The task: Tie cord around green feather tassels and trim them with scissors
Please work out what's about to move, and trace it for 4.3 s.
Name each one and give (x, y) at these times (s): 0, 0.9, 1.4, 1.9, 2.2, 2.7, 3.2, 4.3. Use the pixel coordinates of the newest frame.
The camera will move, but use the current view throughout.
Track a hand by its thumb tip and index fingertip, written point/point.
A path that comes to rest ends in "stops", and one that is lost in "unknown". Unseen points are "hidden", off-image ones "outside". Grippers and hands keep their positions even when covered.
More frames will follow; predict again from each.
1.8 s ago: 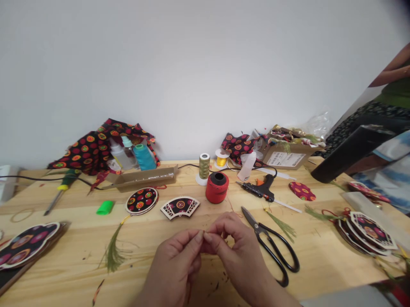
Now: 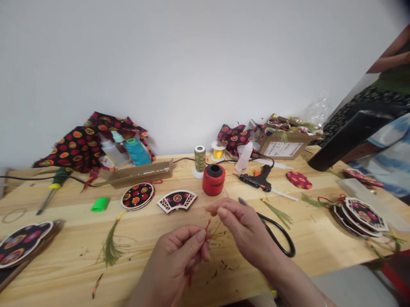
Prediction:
red cord bundle: (205, 235) (213, 226) (219, 220) (215, 214) (216, 216) (222, 209) (206, 253) (201, 256)
left hand: (207, 230)/(209, 252) (207, 228)/(217, 233) (194, 227)/(202, 217) (213, 226)/(222, 223) (211, 227)/(215, 233) (208, 239)/(213, 255) (208, 242)/(207, 259) (209, 234)/(205, 239)
right hand: (217, 209)/(209, 214) (215, 213)/(221, 220) (224, 203)/(228, 211) (215, 210)/(214, 217) (222, 198)/(230, 211) (222, 193)/(224, 201) (203, 273)/(208, 286) outside

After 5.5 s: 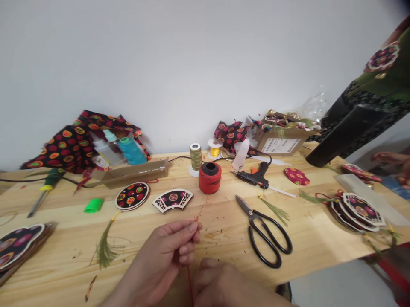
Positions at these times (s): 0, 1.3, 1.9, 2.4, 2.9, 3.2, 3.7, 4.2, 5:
black-handled scissors: (259, 226) (259, 226) (258, 225) (250, 235) (234, 253) (219, 270) (224, 268) (248, 254) (253, 226)
red cord bundle: (190, 266) (193, 236) (185, 256) (181, 259) (179, 260) (189, 249) (181, 257) (173, 261) (174, 260)
left hand: (202, 229)/(201, 233) (197, 233)/(194, 255) (193, 231)/(195, 242) (190, 231)/(191, 245) (188, 237)/(190, 251) (192, 241)/(192, 265) (187, 236)/(186, 255) (176, 229)/(178, 233) (180, 228)/(180, 242)
right hand: outside (206, 223)/(200, 230) (273, 243)/(265, 224) (260, 254)/(249, 238) unknown

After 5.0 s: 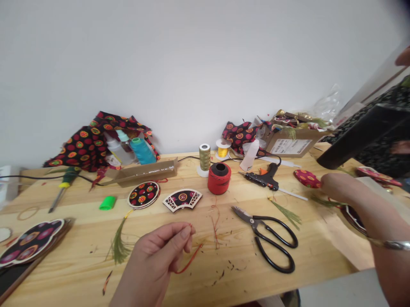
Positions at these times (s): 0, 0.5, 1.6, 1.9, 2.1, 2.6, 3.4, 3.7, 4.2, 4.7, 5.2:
red cord bundle: (190, 259) (187, 260) (204, 242) (204, 242) (204, 243) (198, 261) (191, 263) (197, 242) (201, 236) (203, 233) (204, 229)
left hand: (194, 227)/(194, 242) (190, 226)/(190, 240) (207, 239)/(209, 264) (205, 238)/(215, 247) (207, 240)/(214, 237) (199, 232)/(199, 244) (193, 227)/(197, 227) (199, 222)/(204, 222) (203, 228)/(206, 232) (205, 230)/(206, 234) (206, 229)/(206, 237)

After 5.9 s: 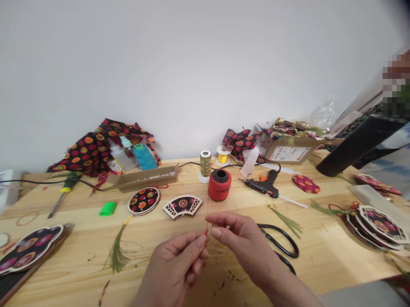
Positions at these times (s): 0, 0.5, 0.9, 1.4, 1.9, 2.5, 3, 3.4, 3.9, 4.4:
black-handled scissors: (272, 239) (272, 239) (272, 239) (272, 239) (272, 239) (272, 239) (272, 239) (272, 239) (272, 239) (262, 238)
red cord bundle: (206, 235) (209, 239) (217, 223) (219, 213) (211, 248) (206, 274) (204, 266) (206, 264) (203, 274) (198, 258)
left hand: (210, 236)/(209, 251) (212, 237)/(216, 245) (209, 234)/(217, 235) (196, 233)/(196, 215) (213, 255)/(208, 278) (210, 243)/(212, 247) (207, 227)/(210, 228) (206, 223)/(210, 222) (209, 221)/(211, 222) (200, 210)/(203, 216)
right hand: (209, 230)/(205, 222) (209, 232)/(213, 238) (223, 209)/(226, 220) (230, 194)/(231, 203) (214, 268)/(214, 281) outside outside outside outside (273, 242)/(259, 229)

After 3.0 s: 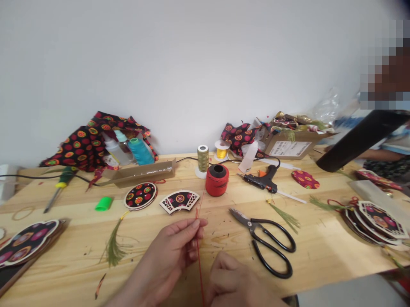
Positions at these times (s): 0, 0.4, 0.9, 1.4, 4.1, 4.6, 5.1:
black-handled scissors: (261, 236) (261, 236) (261, 236) (258, 234) (227, 281) (225, 280) (229, 279)
red cord bundle: (199, 260) (201, 259) (198, 268) (193, 254) (192, 261) stops
left hand: (203, 222)/(206, 223) (202, 219)/(206, 217) (205, 216)/(207, 217) (195, 206)/(198, 211) (196, 259)/(203, 273) (197, 258)/(194, 288) (197, 258)/(200, 280)
right hand: outside outside outside/(209, 306) (269, 237)/(256, 224) outside outside outside

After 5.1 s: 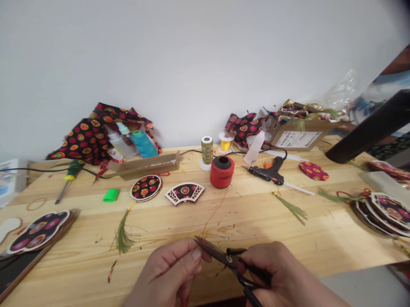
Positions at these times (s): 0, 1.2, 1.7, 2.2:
black-handled scissors: (238, 268) (237, 269) (240, 274) (255, 290)
red cord bundle: (199, 251) (190, 275) (187, 276) (184, 277)
left hand: (204, 247)/(207, 268) (207, 248)/(212, 249) unknown
right hand: (247, 301)/(251, 297) outside/(253, 301) outside outside

